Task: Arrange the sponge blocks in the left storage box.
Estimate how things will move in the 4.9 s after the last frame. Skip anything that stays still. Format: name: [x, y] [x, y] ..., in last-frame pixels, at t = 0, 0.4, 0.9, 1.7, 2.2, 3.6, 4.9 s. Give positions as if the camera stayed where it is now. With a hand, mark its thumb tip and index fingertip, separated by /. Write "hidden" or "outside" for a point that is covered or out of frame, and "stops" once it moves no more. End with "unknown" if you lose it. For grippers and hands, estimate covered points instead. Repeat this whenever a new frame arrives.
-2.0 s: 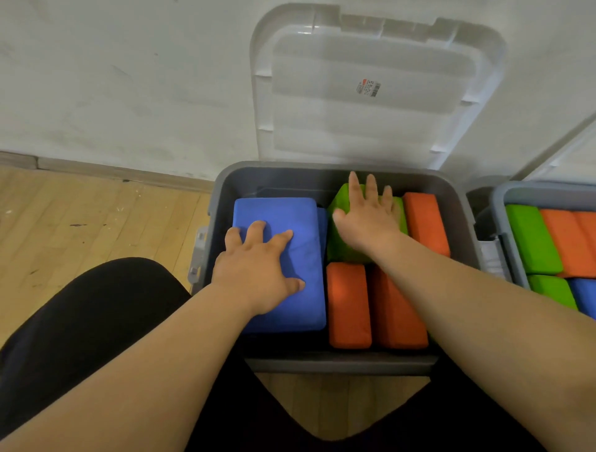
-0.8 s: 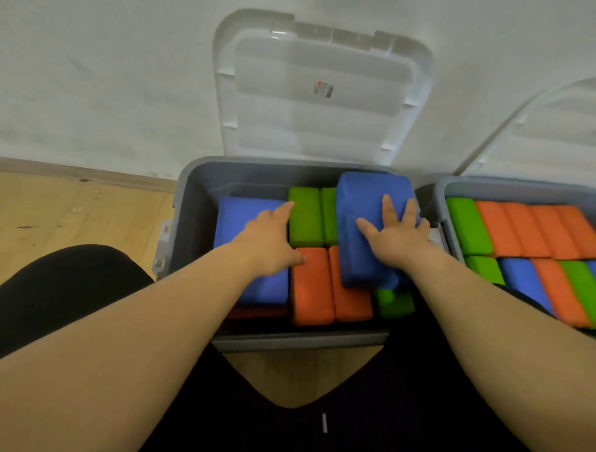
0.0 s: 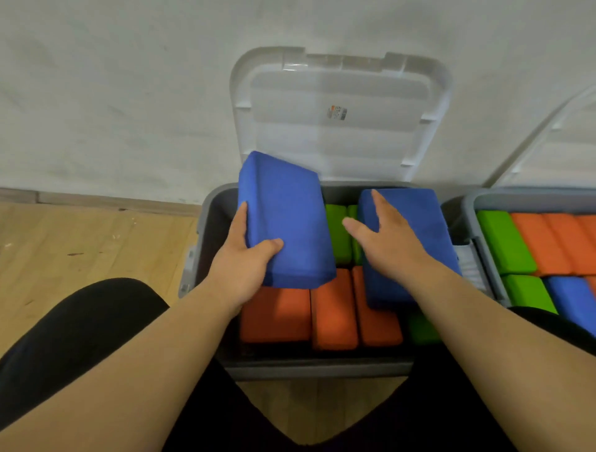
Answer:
blue sponge block: [285, 222] [407, 210] [416, 213] stops
orange sponge block: [276, 312] [276, 312] [276, 312] [205, 278] outside [68, 221] [174, 246]
orange sponge block: hidden hidden hidden hidden [194, 290] [249, 294] [266, 321]
left hand: [283, 240]/[247, 196] [401, 239]/[366, 193] [240, 266]/[214, 222] [240, 280]/[202, 230] [176, 216]/[92, 156] [164, 225]/[111, 181] [220, 222]/[215, 194]
right hand: [344, 219]/[375, 188] [419, 201]/[435, 164] [285, 255]/[283, 231] [245, 269]/[254, 212] [212, 195]/[252, 105] [249, 285]/[231, 247] [261, 201]/[290, 172]

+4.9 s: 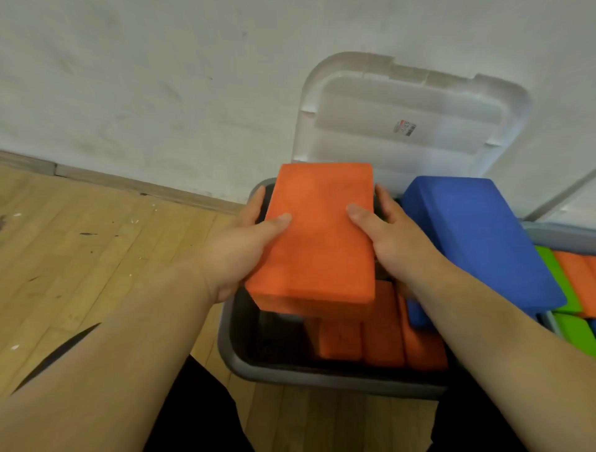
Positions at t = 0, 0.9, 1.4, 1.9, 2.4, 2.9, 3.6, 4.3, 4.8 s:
blue sponge block: [480, 240] [480, 240] [480, 240] [466, 241] [395, 200] [371, 185] [345, 233] [354, 215] [336, 238]
orange sponge block: [319, 238] [285, 266] [300, 311] stops
orange sponge block: [337, 334] [337, 316] stops
left hand: [298, 219]/[291, 189] [303, 234]/[276, 204] [316, 310]/[296, 261] [430, 315]/[399, 241] [433, 229]/[390, 174] [400, 239]/[383, 199] [385, 206]/[338, 166] [375, 210]/[351, 159] [357, 241]/[331, 208]
right hand: [343, 203]/[362, 178] [328, 299]/[333, 259] [395, 262]/[383, 225] [443, 244]/[468, 210] [431, 223]/[451, 183] [399, 271]/[423, 223] [399, 268]/[420, 220] [400, 264]/[420, 220] [405, 255]/[419, 219]

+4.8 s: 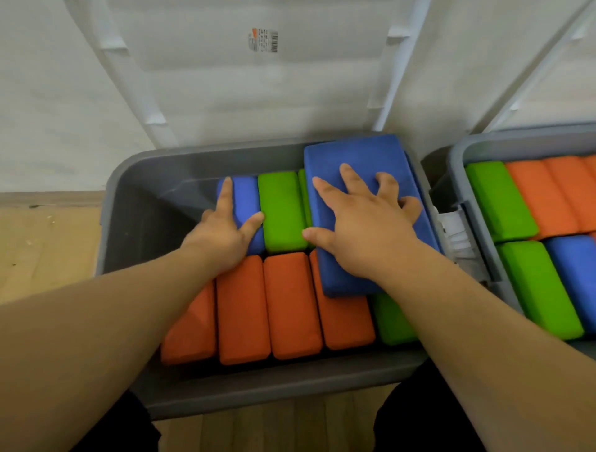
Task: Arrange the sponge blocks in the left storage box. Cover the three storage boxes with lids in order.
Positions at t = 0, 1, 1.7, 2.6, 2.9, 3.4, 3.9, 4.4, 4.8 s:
blue sponge block: [369, 212] [229, 173] [136, 204] [185, 210] [201, 213] [195, 209] stops
white plastic lid: [264, 47] [264, 47] [264, 47] [264, 47] [264, 47] [264, 47] [264, 47] [260, 22] [268, 47]
left hand: [262, 213]/[225, 178] [222, 214]/[149, 145] [146, 238]/outside [203, 181]/[166, 142] [234, 204]/[200, 174] [230, 208]/[198, 178] [107, 83]/[66, 1] outside outside
right hand: [304, 227]/[319, 172] [263, 225]/[287, 164] [247, 301]/[247, 231] [256, 261]/[275, 203] [269, 241]/[294, 197] [269, 237]/[291, 193] [222, 119]/[247, 22] outside outside

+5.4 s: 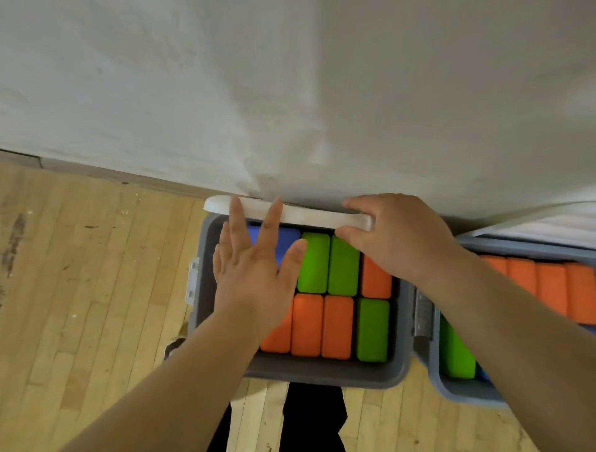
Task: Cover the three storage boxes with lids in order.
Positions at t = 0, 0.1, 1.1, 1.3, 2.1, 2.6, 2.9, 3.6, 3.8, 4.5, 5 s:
white plastic lid: [303, 215] [295, 216] [205, 311] [185, 317] [274, 346] [298, 283] [299, 277] [305, 275] [304, 275] [286, 272] [259, 266]
gray storage box: [303, 298] [303, 298] [303, 298] [303, 298] [303, 298] hidden hidden hidden hidden [291, 289] [265, 283]
left hand: [302, 241]/[276, 194] [289, 236]/[253, 194] [53, 293]/[26, 249] [28, 316]/outside [156, 309]/[142, 271] [204, 265]/[196, 236] [211, 270]/[178, 250] [202, 310]/[192, 269] [198, 306]/[188, 263] [336, 329]/[351, 273] [294, 325]/[307, 269]
right hand: [338, 226]/[341, 204] [325, 228]/[330, 202] [128, 248]/[156, 203] [110, 239]/[131, 189] [229, 252]/[237, 229] [259, 236]/[266, 199] [244, 310]/[256, 256] [248, 311]/[259, 257] [261, 312]/[269, 263] [378, 328]/[406, 298] [350, 320]/[367, 294]

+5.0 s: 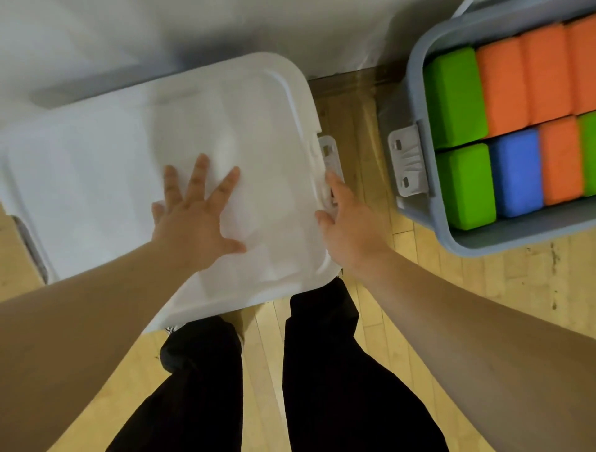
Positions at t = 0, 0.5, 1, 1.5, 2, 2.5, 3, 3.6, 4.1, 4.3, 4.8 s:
white plastic lid: [172, 191] [173, 197] [166, 197] [206, 199] stops
white plastic lid: outside outside outside outside outside [495, 3] [490, 33] outside hidden hidden hidden
gray storage box: [182, 210] [206, 216] stops
left hand: [249, 246]/[232, 168] [247, 243]/[232, 166] [247, 242]/[233, 166] [227, 247]/[215, 115] unknown
right hand: [315, 212]/[327, 169] [308, 210]/[333, 184] [317, 222]/[327, 179] [371, 210]/[403, 121] unknown

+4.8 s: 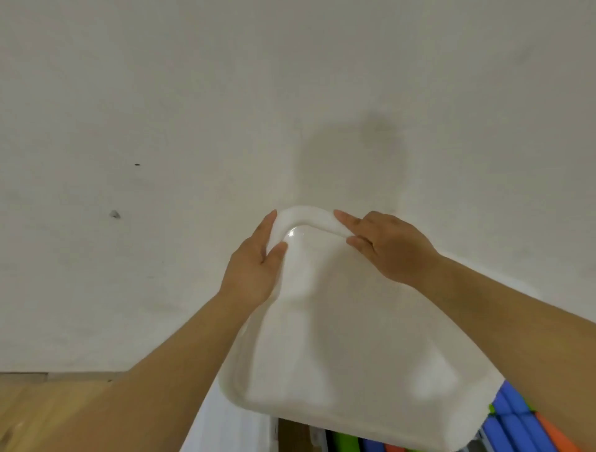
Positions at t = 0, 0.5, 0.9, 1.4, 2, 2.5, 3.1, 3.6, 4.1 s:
white plastic lid: [354, 336] [414, 422] [386, 424] [383, 411] [383, 405] [376, 407] [368, 407] [359, 410] [351, 422]
left hand: [282, 240]/[271, 208] [329, 356]/[315, 339] [322, 397]/[311, 377] [327, 406]/[301, 406] [331, 441]/[318, 410] [352, 431]/[340, 395] [423, 442]/[418, 398] [424, 441]/[419, 399] [475, 405]/[458, 368]
right hand: [352, 234]/[339, 207] [362, 334]/[348, 323] [347, 372]/[336, 361] [362, 437]/[356, 395] [361, 437]/[354, 395] [376, 420]/[376, 391] [434, 429]/[445, 422] [445, 437]/[446, 411] [505, 399]/[507, 380]

